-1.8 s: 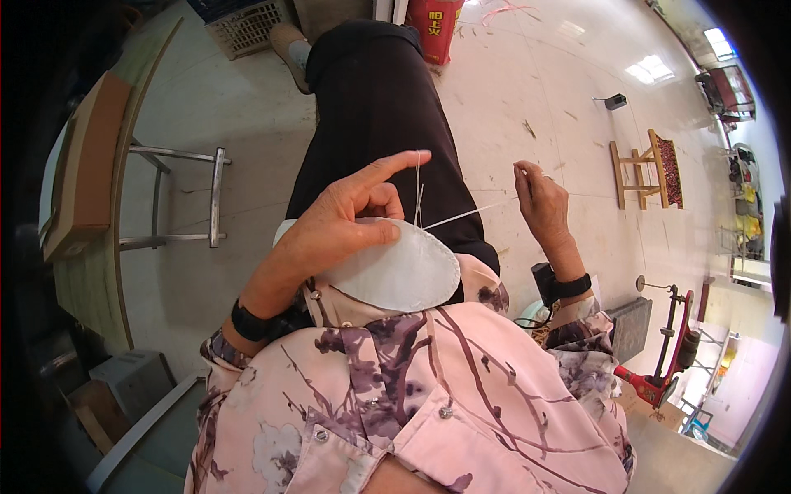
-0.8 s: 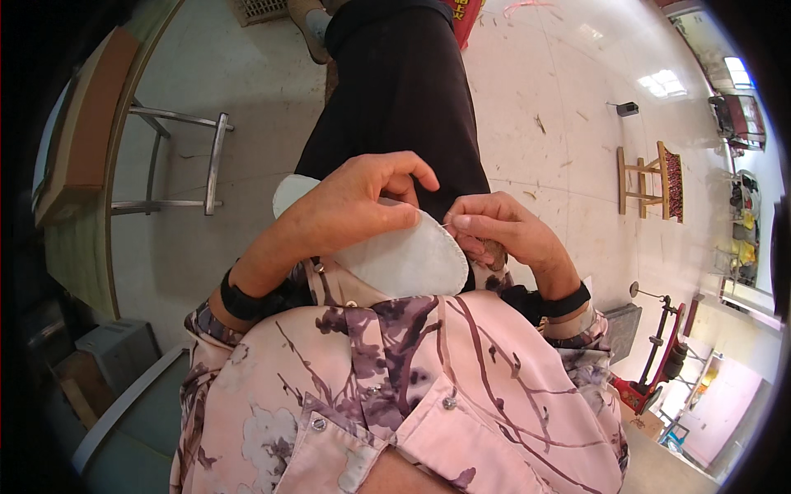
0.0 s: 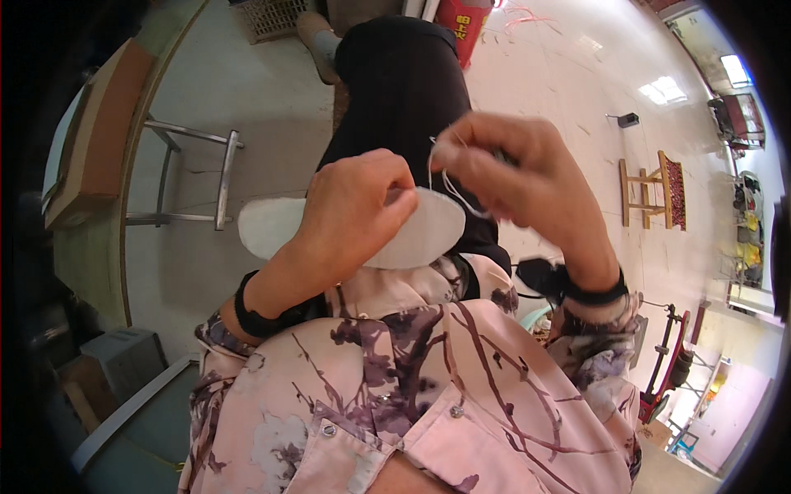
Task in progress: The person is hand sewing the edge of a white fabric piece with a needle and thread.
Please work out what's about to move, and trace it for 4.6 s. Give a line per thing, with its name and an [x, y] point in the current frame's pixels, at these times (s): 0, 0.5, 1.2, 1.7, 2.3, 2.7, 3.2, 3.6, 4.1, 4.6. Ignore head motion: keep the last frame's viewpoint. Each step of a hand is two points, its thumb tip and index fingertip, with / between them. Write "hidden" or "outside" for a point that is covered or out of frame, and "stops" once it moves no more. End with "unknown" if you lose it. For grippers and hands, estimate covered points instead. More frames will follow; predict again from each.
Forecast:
white fabric insole: [371, 232] [362, 192] [382, 215] [382, 213] [379, 213] [375, 207] [369, 221] [356, 238] [386, 223] [395, 237]
needle with white thread: [434, 143] [442, 181] [413, 169] [407, 166] [403, 167] [399, 179] [398, 190] [402, 178] [410, 186] [419, 190]
wooden-handled awl: [504, 158] [487, 180] [465, 207] [459, 210] [457, 208] [454, 211] [447, 200] [450, 203] [452, 207] [455, 211]
left hand: [403, 193]/[399, 185] [350, 147]/[354, 144] [387, 172]/[389, 169] [383, 176]/[385, 173] [380, 181]/[380, 173] [379, 192]/[382, 182] [385, 204]/[386, 197] [401, 205]/[404, 198] [387, 198]/[388, 198] [409, 214]/[406, 209]
right hand: [446, 157]/[444, 169] [440, 239]/[443, 199] [435, 185]/[428, 168] [429, 186]/[424, 172] [430, 186]/[420, 170] [421, 194]/[420, 181] [414, 188]/[417, 188] [419, 167]/[426, 162] [442, 174]/[432, 198] [423, 173]/[421, 191]

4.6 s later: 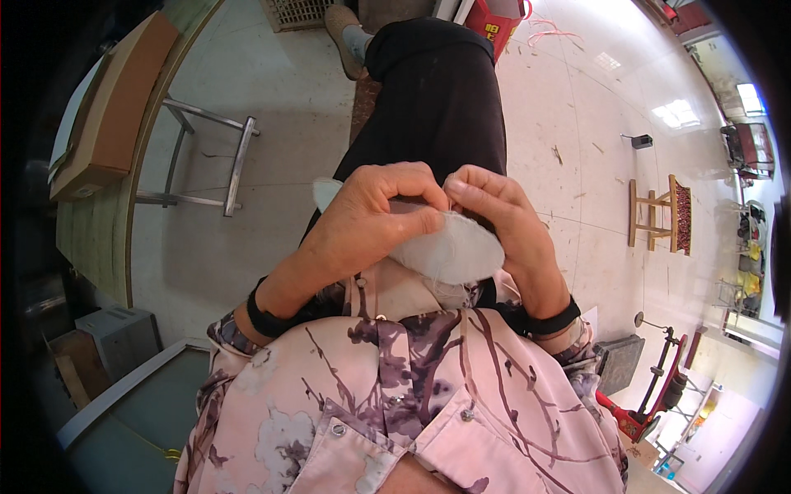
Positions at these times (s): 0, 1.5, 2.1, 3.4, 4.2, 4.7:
white fabric insole: [423, 243] [485, 284] [462, 254] [445, 209] [466, 203] [459, 205]
needle with white thread: [449, 198] [529, 233] [540, 175] [500, 175] [492, 175] [486, 175]
wooden-handled awl: [482, 222] [545, 280] [575, 192] [538, 220] [523, 224] [519, 223]
left hand: [438, 221]/[435, 216] [516, 262]/[508, 265] [488, 231]/[492, 225] [456, 173]/[457, 167] [469, 176]/[466, 172] [460, 178]/[463, 173]
right hand: [454, 182]/[450, 198] [539, 226]/[532, 242] [547, 168]/[547, 186] [521, 188]/[517, 176] [502, 196]/[508, 186] [499, 200]/[501, 186]

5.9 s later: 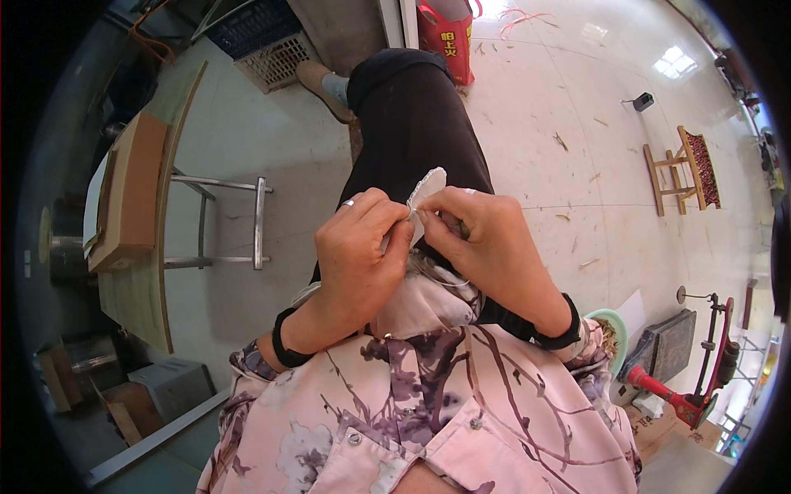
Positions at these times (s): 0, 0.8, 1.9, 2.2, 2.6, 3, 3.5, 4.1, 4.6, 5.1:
white fabric insole: [408, 225] [386, 238] [393, 265] [404, 297] [399, 297] [408, 294] [402, 287] [377, 250] [375, 248] [374, 257]
needle with white thread: [415, 211] [393, 195] [412, 214] [444, 181] [593, 174] [459, 242] [461, 211] [385, 244] [414, 210] [393, 205]
wooden-handled awl: [455, 225] [445, 217] [459, 213] [462, 212] [610, 179] hidden hidden hidden [463, 236] [453, 242]
left hand: [403, 224]/[402, 220] [398, 223]/[395, 211] [398, 238]/[400, 232] [408, 276]/[410, 270] [408, 270]/[409, 270] [425, 265]/[427, 264] [419, 260]/[425, 257] [404, 214]/[397, 215] [375, 211]/[379, 201] [378, 213]/[382, 209]
right hand: [431, 220]/[435, 215] [417, 194]/[416, 172] [419, 198]/[410, 206] [447, 157]/[444, 171] [613, 146]/[618, 160] [467, 221]/[451, 228] [465, 227]/[470, 240] [413, 279]/[394, 257] [431, 227]/[422, 206] [422, 220]/[411, 204]

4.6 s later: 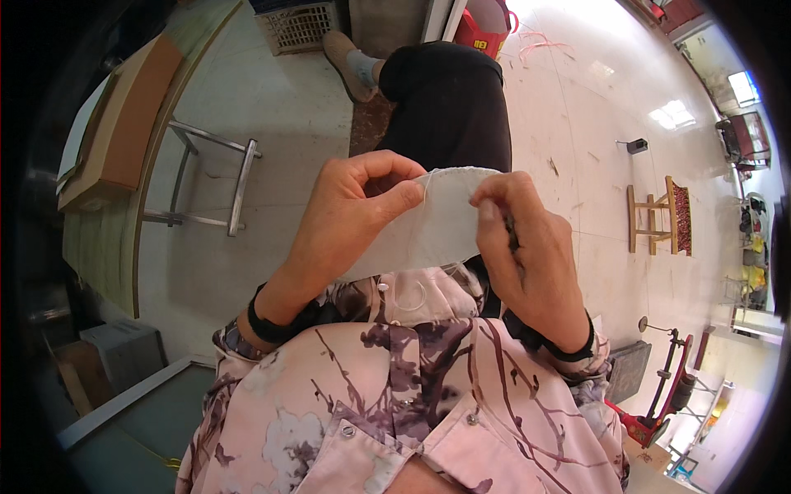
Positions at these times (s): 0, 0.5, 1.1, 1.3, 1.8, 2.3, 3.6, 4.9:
white fabric insole: [410, 231] [409, 239] [409, 243] [409, 245] [408, 230] [404, 238] [426, 257] [437, 284]
needle with white thread: [470, 201] [445, 192] [440, 194] [441, 195] [443, 209] [436, 214] [448, 218] [475, 247]
wooden-handled awl: [512, 235] [496, 238] [492, 243] [494, 243] [488, 243] [474, 234] hidden hidden
right hand: [482, 220]/[480, 199] [469, 212]/[463, 195] [464, 216]/[458, 199] [467, 217]/[458, 199] [459, 223]/[459, 213] [450, 221]/[454, 215] [455, 207]/[445, 221] [484, 248]/[470, 256]

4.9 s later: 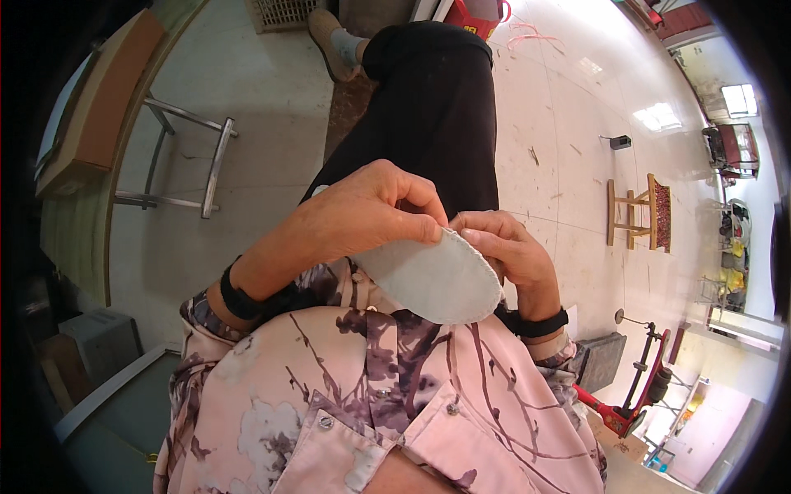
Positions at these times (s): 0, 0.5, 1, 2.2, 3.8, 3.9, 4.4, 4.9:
white fabric insole: [414, 267] [412, 276] [411, 279] [358, 188] [385, 210] [386, 210] [410, 207] [285, 259]
needle with white thread: [455, 230] [454, 244] [460, 187] [454, 205] [413, 188] [414, 188] [415, 194] [419, 206]
wooden-handled awl: hidden hidden hidden hidden hidden hidden [462, 224] [447, 215]
left hand: [434, 238]/[432, 240] [436, 253]/[435, 250] [437, 254]/[430, 248] [356, 149]/[359, 143] [386, 201]/[388, 193] [388, 202]/[390, 193] [396, 208]/[395, 204] [404, 218]/[400, 214]
right hand: [464, 231]/[449, 239] [454, 240]/[461, 255] [446, 208]/[459, 232] [449, 219]/[467, 196] [434, 198]/[414, 163] [435, 201]/[416, 170] [431, 206]/[422, 186] [417, 199]/[419, 185]

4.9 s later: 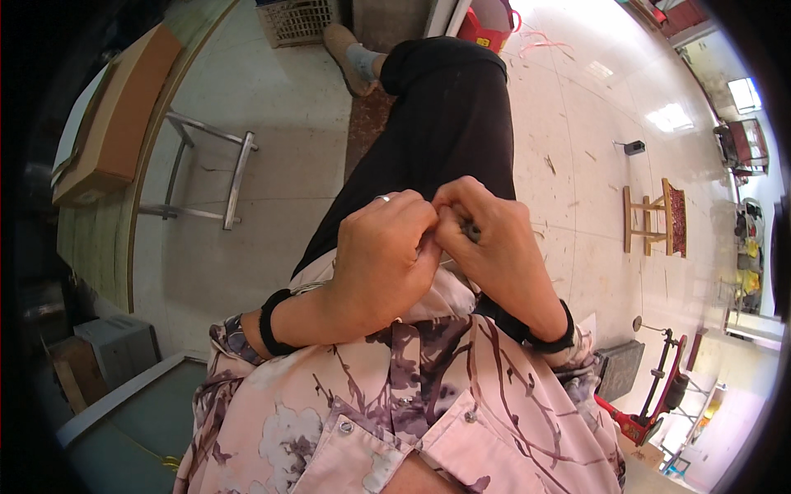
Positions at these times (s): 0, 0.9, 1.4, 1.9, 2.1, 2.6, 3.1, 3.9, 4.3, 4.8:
white fabric insole: [315, 272] [421, 263] [423, 272] [410, 266] [413, 269] [424, 279] [419, 279] [420, 282] [420, 266] [420, 270]
needle with white thread: [444, 221] [449, 240] [449, 233] [444, 217] [457, 194] [571, 195] [476, 223] [487, 220] [484, 225] [453, 226]
wooden-handled awl: [471, 230] [468, 235] [467, 238] [461, 230] [475, 229] [569, 219] [552, 218] [517, 218] [526, 228] [496, 244]
left hand: [430, 233]/[426, 229] [438, 235]/[433, 232] [435, 248]/[439, 243] [431, 249]/[433, 247] [424, 246]/[425, 241] [440, 247]/[444, 247] [443, 250]/[443, 248] [440, 257]/[437, 257] [434, 238]/[441, 226] [433, 244]/[435, 237]
right hand: [443, 214]/[444, 201] [455, 217]/[445, 224] [444, 203]/[441, 212] [446, 191]/[442, 205] [465, 171]/[460, 189] [578, 166]/[576, 171] [460, 251]/[453, 265] [493, 206]/[501, 224] [503, 206]/[495, 201] [454, 250]/[465, 250]

